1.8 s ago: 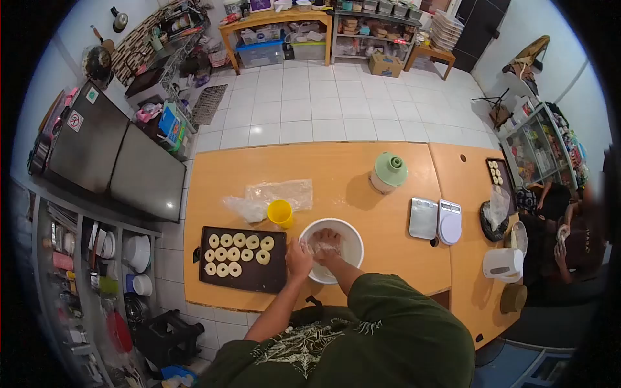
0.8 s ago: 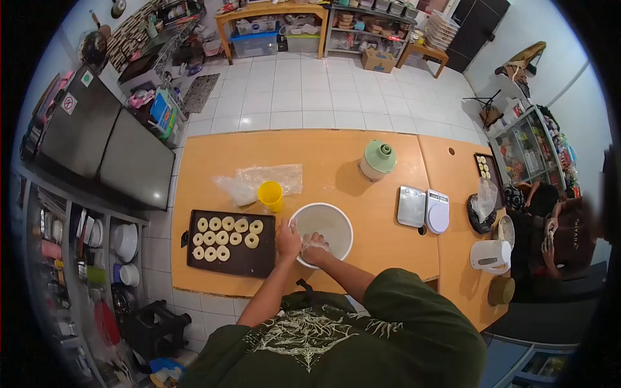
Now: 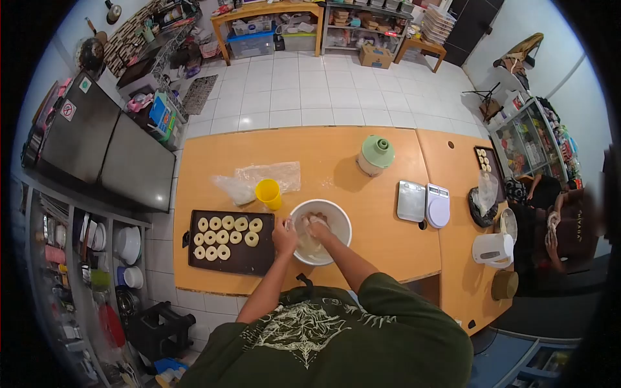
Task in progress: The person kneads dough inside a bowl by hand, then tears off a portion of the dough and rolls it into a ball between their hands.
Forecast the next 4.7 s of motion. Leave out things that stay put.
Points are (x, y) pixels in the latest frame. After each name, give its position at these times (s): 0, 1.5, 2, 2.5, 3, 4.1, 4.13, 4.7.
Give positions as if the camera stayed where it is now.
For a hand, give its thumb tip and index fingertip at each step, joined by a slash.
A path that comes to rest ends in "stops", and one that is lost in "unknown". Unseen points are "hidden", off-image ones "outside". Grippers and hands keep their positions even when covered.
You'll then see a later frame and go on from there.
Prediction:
right hand: (304, 220)/(308, 214) (321, 218)/(321, 216) (299, 247)/(303, 243) (312, 233)/(315, 224) (313, 214)/(321, 210) (310, 234)/(313, 226) (310, 233)/(313, 226) (309, 239)/(307, 210)

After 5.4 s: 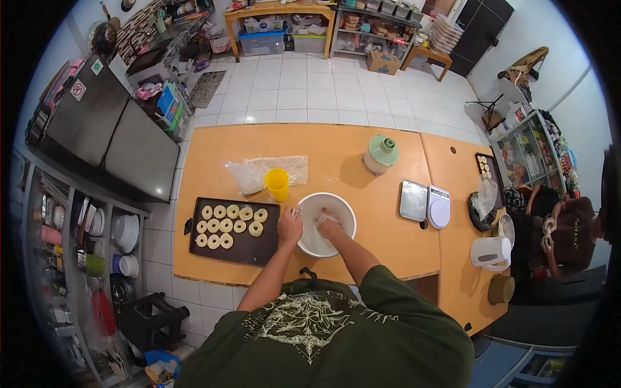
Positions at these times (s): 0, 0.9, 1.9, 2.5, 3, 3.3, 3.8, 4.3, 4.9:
lump of pale dough: (323, 221) (317, 223) (317, 233) (314, 230) (318, 225) (320, 229) (316, 232) (320, 229) (321, 219)
right hand: (315, 220)/(319, 212) (306, 232)/(305, 213) (312, 243)/(310, 228) (306, 227)/(307, 221) (308, 222)/(313, 210) (312, 222)/(321, 210) (309, 246)/(314, 229) (305, 230)/(314, 215) (312, 216)/(318, 212)

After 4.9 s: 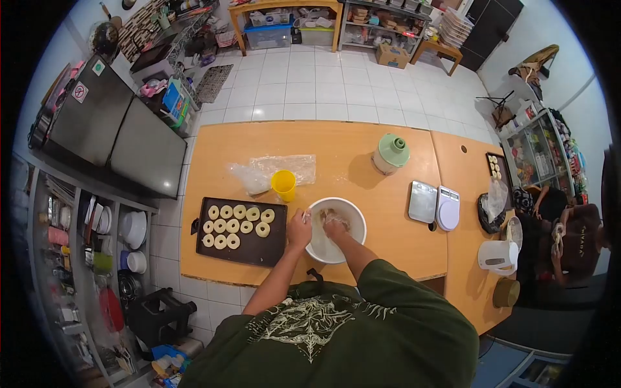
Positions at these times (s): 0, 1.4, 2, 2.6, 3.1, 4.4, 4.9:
lump of pale dough: (329, 219) (328, 217) (334, 232) (326, 219) (327, 229) (327, 222) (334, 221)
right hand: (320, 217)/(326, 212) (328, 224)/(331, 206) (320, 230)/(326, 223) (318, 212)/(323, 203) (323, 247)/(325, 243) (317, 209)/(309, 211) (334, 224)/(329, 211)

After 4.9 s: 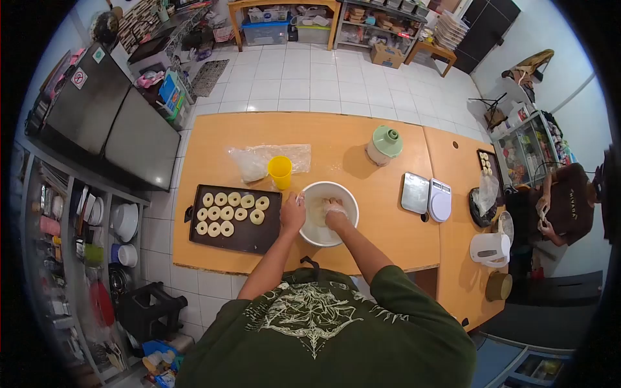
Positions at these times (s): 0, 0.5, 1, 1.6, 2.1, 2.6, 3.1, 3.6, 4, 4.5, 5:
lump of pale dough: (328, 209) (328, 212) (323, 212) (328, 211) (326, 211) (321, 215) stops
right hand: (329, 211)/(324, 199) (323, 212)/(322, 208) (327, 210)/(328, 203) (324, 217)/(323, 206) (323, 217)/(324, 214) (323, 210)/(326, 213) (322, 205)/(328, 210) (325, 219)/(327, 216) (323, 225)/(324, 224) (322, 225)/(324, 224) (326, 227)/(327, 219)

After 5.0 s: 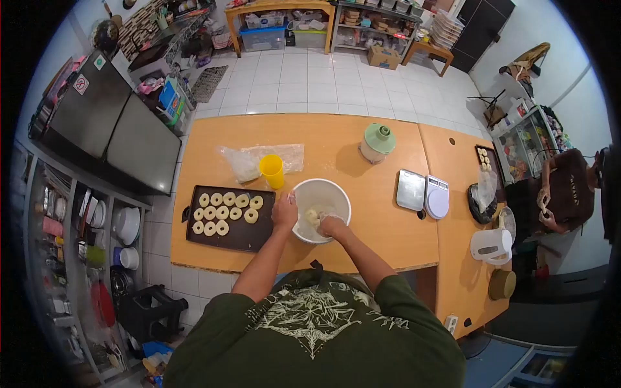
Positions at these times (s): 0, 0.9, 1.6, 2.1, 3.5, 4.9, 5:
small dough ball: hidden (328, 204) (321, 199) (315, 205) (322, 221) (311, 225) (312, 225)
left hand: (293, 192)/(288, 198) (293, 182)/(287, 181) (298, 180)/(313, 183) (291, 177)/(320, 168) (297, 196)/(320, 176) (295, 188)/(314, 180) (299, 184)/(318, 177)
right hand: (319, 224)/(320, 217) (326, 189)/(320, 188) (328, 178)/(321, 173) (317, 200)/(319, 174) (332, 193)/(329, 178) (310, 221)/(309, 192) (310, 217)/(314, 187)

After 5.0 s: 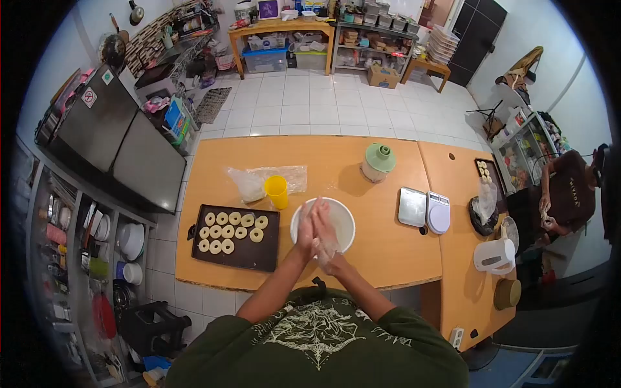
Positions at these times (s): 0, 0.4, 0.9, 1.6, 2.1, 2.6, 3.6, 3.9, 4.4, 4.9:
small dough ball: (316, 242) (315, 238) hidden hidden hidden (314, 231) (330, 235) (322, 237) (325, 235) (331, 239)
left hand: (304, 203)/(321, 196) (304, 211)/(322, 207) (295, 209)/(314, 201) (320, 225)/(335, 214) (316, 221)/(336, 215) (304, 201)/(327, 195) (313, 211)/(319, 196) (305, 201)/(313, 186) (308, 206)/(325, 196) (316, 218)/(330, 209)
right hand: (314, 234)/(317, 206) (311, 232)/(310, 212) (308, 235)/(309, 211) (337, 203)/(328, 204) (343, 201)/(332, 199) (342, 208)/(330, 185) (350, 200)/(343, 187) (328, 225)/(323, 203) (334, 205)/(328, 195) (346, 208)/(333, 202)

